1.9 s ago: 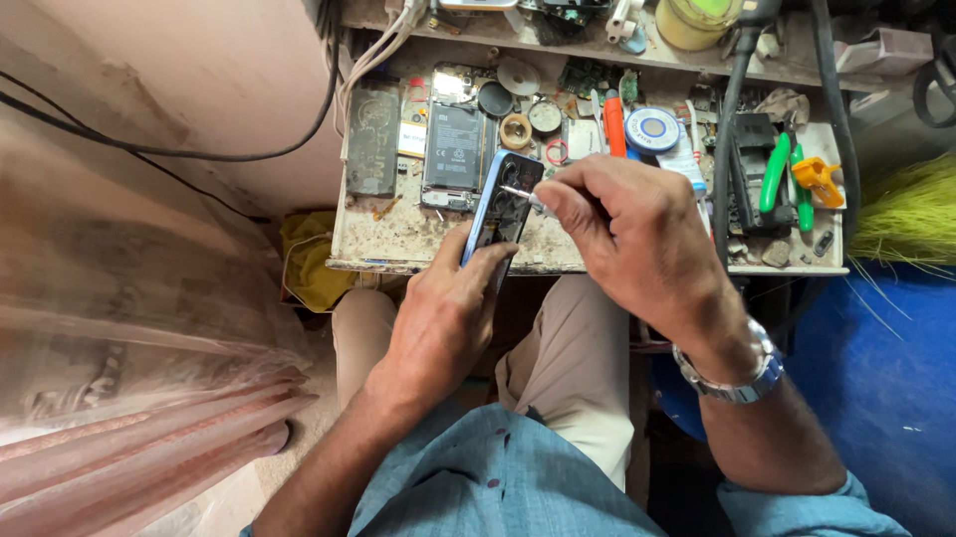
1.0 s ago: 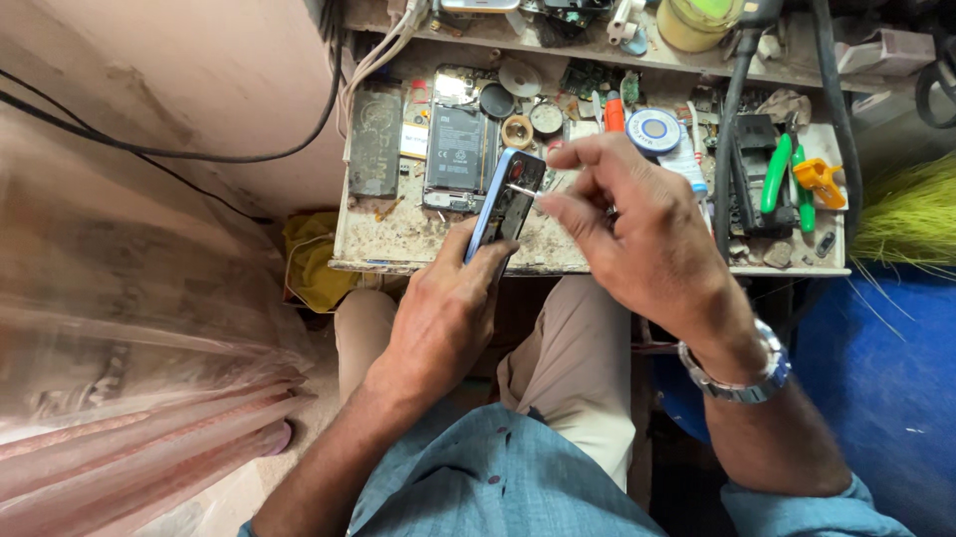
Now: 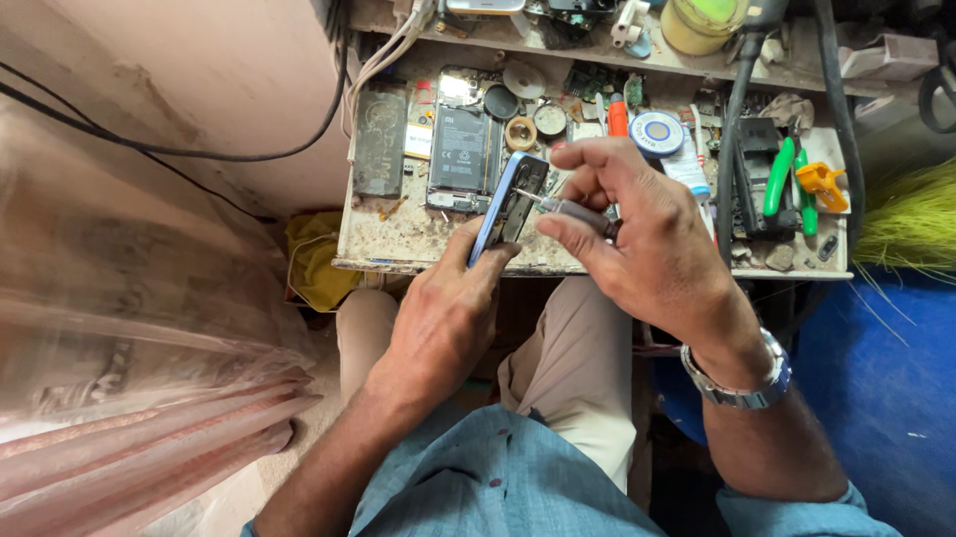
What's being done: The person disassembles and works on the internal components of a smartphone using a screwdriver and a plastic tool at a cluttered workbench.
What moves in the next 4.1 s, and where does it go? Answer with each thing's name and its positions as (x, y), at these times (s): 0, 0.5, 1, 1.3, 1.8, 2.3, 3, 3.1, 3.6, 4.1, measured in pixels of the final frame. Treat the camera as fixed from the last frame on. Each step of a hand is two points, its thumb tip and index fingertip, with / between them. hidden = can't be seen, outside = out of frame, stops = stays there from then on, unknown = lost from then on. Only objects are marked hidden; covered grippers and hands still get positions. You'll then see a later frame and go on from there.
blue smartphone with back removed: (506, 215) (506, 223) (517, 222) (518, 219) (530, 262) (475, 231) (444, 284) (445, 285) (449, 291) (509, 289)
silver precision screwdriver: (574, 212) (570, 237) (564, 260) (570, 259) (606, 242) (595, 276) (625, 236) (625, 236) (621, 238) (575, 259)
left hand: (478, 287)/(513, 246) (492, 281)/(489, 260) (497, 284)/(491, 264) (494, 285)/(487, 276) (483, 299)/(540, 265) (445, 240)/(435, 216) (425, 244)/(387, 193) (429, 248)/(373, 189) (439, 257)/(426, 210) (509, 256)/(522, 238)
right hand: (544, 213)/(556, 168) (543, 232)/(534, 170) (543, 232)/(521, 187) (548, 239)/(532, 189) (560, 251)/(567, 218) (558, 276)/(558, 274) (604, 235)/(619, 215) (606, 232)/(621, 215) (600, 235)/(616, 217) (559, 269)/(568, 242)

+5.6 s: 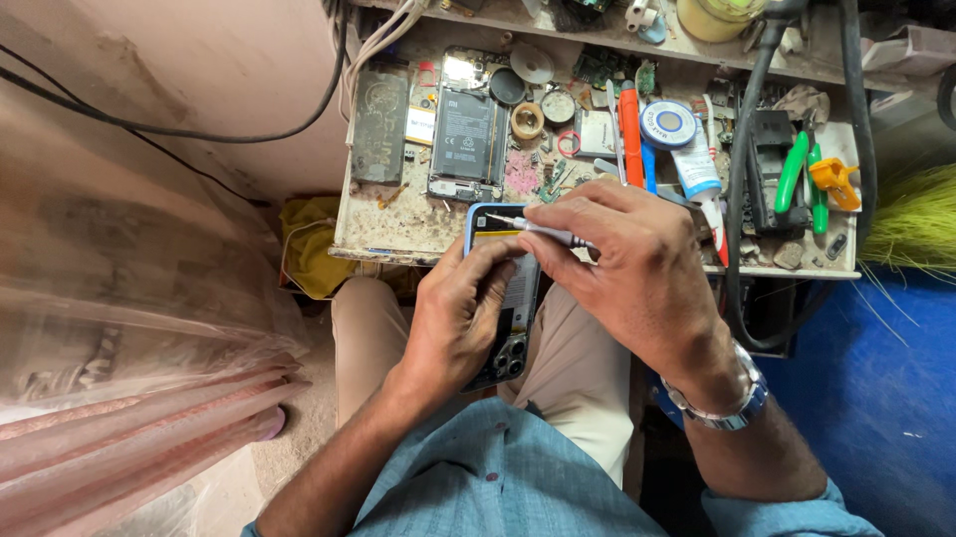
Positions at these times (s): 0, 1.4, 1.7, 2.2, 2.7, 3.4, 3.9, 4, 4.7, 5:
blue smartphone with back removed: (509, 294) (485, 251) (484, 249) (483, 246) (481, 245) (481, 245) (499, 257) (498, 273) (510, 264) (460, 271)
silver precision screwdriver: (542, 231) (549, 252) (526, 243) (555, 254) (542, 250) (552, 257) (585, 257) (560, 259) (646, 276) (619, 253)
left hand: (508, 268)/(519, 243) (476, 309)/(506, 246) (473, 308)/(503, 247) (469, 312)/(501, 248) (464, 306)/(494, 247) (469, 299)/(492, 251) (466, 305)/(470, 287) (474, 310)/(473, 296) (472, 323)/(474, 304) (442, 294)/(473, 265)
right hand: (527, 243)/(536, 215) (526, 259)/(541, 229) (525, 258)/(538, 226) (534, 255)/(546, 224) (538, 252)/(546, 212) (533, 258)/(547, 216) (529, 266)/(531, 225) (517, 270)/(516, 240) (578, 287)/(588, 285) (578, 281)/(577, 244)

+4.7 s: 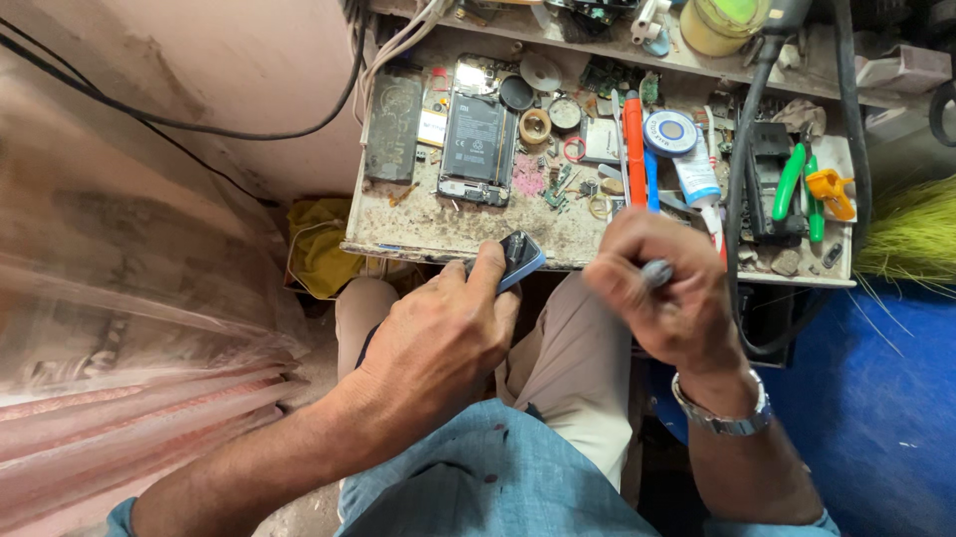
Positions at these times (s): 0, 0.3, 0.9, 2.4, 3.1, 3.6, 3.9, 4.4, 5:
blue smartphone with back removed: (515, 263) (467, 269) (421, 306) (486, 295) (494, 301) (485, 277) (472, 249) stops
silver precision screwdriver: (651, 274) (624, 253) (613, 230) (564, 258) (519, 247) (498, 249) (519, 260) (522, 262) (524, 269)
left hand: (477, 320)/(480, 302) (449, 290)/(480, 263) (416, 274)/(426, 251) (489, 257)/(495, 244) (489, 279)/(497, 258) (479, 295)/(489, 257) (470, 307)/(485, 255) (464, 313)/(481, 259) (460, 313)/(481, 261)
right hand: (584, 285)/(594, 283) (583, 280)/(582, 244) (591, 231)/(603, 209) (542, 269)/(551, 240) (498, 257)/(508, 231) (497, 261)/(515, 235) (501, 276)/(520, 244) (497, 274)/(510, 242) (503, 279)/(515, 246)

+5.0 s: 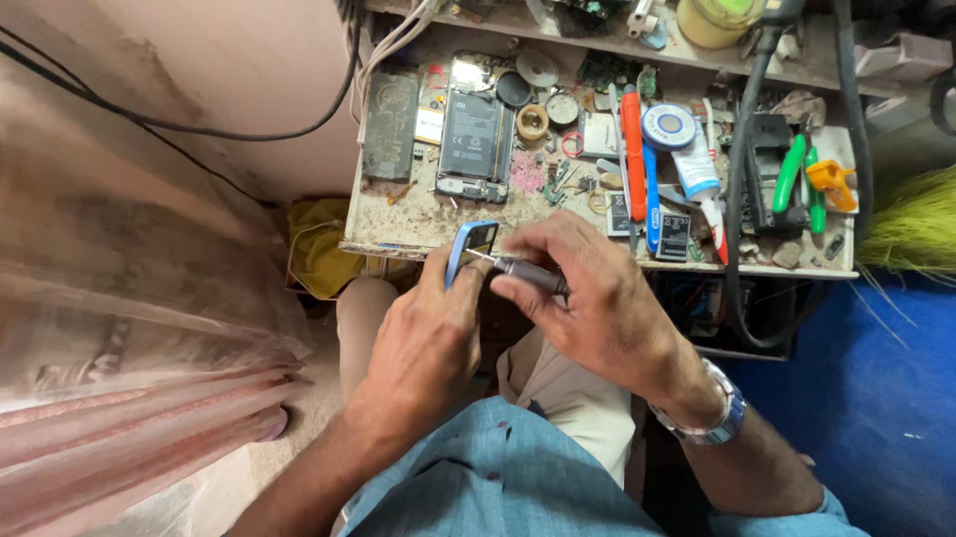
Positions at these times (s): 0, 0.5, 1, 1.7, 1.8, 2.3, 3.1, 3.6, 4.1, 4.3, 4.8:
blue smartphone with back removed: (471, 249) (470, 251) (476, 253) (479, 248) (478, 250) (467, 270) (433, 320) (470, 294) (492, 297) stops
silver precision screwdriver: (523, 270) (505, 265) (530, 273) (534, 268) (521, 265) (604, 245) (629, 216) (631, 242) (563, 270) stops
left hand: (459, 315)/(480, 262) (461, 317)/(482, 261) (464, 317)/(489, 262) (465, 311)/(490, 257) (466, 311)/(490, 257) (462, 303)/(480, 264) (433, 290)/(442, 264) (474, 260)/(481, 242) (496, 259)/(508, 253) stops
right hand: (501, 281)/(513, 247) (503, 276)/(512, 254) (509, 285)/(518, 248) (513, 281)/(522, 253) (511, 278)/(523, 256) (569, 252)/(584, 222) (605, 217)/(621, 199) (594, 246)/(606, 220) (536, 284)/(542, 253) stops

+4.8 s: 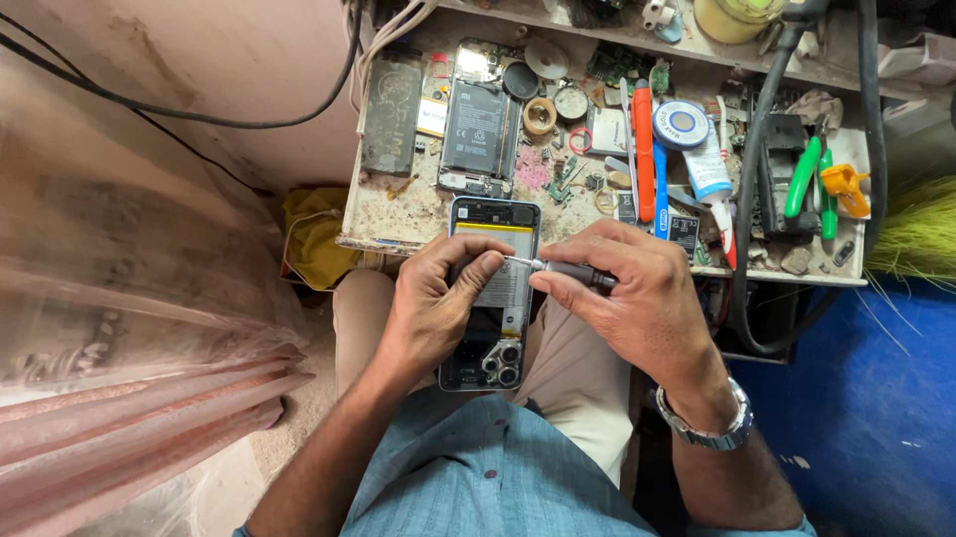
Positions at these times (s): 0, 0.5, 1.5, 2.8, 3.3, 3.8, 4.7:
blue smartphone with back removed: (491, 295) (486, 299) (488, 284) (480, 256) (482, 259) (482, 283) (453, 308)
silver precision screwdriver: (566, 270) (573, 238) (560, 242) (541, 245) (559, 257) (612, 243) (629, 222)
left hand: (499, 262)/(505, 253) (495, 268)/(501, 246) (482, 291)/(507, 245) (475, 300)/(500, 253) (474, 309)/(503, 258) (479, 293)/(499, 255) (457, 272)/(463, 250)
right hand: (537, 286)/(547, 252) (551, 243)/(562, 218) (537, 253)/(552, 218) (537, 248)/(549, 214) (535, 259)/(549, 206) (584, 240)/(602, 221) (603, 221)/(622, 204)

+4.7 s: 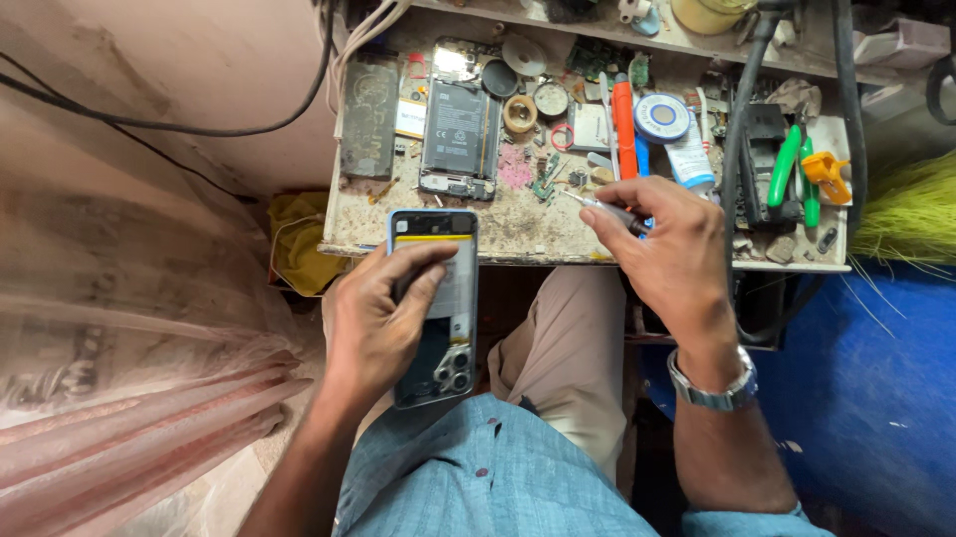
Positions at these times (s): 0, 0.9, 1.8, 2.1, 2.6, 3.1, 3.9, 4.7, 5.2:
blue smartphone with back removed: (439, 307) (474, 297) (478, 299) (477, 299) (479, 297) (475, 278) (468, 255) (468, 252) (485, 261)
silver precision screwdriver: (611, 213) (542, 270) (551, 269) (552, 269) (577, 238) (567, 240) (537, 235) (540, 237) (568, 255)
left hand: (441, 271)/(447, 248) (471, 244)/(487, 249) (481, 259)/(494, 254) (483, 262)/(493, 250) (481, 268)/(491, 246) (476, 289)/(493, 242) (468, 297)/(494, 241) (468, 295)/(492, 246) (475, 310)/(509, 258)
right hand: (586, 213)/(603, 196) (518, 281)/(532, 254) (524, 281)/(532, 250) (526, 277)/(535, 248) (553, 242)/(567, 220) (535, 253)/(561, 212) (535, 243)/(550, 224) (537, 240)/(547, 221) (554, 261)/(569, 223)

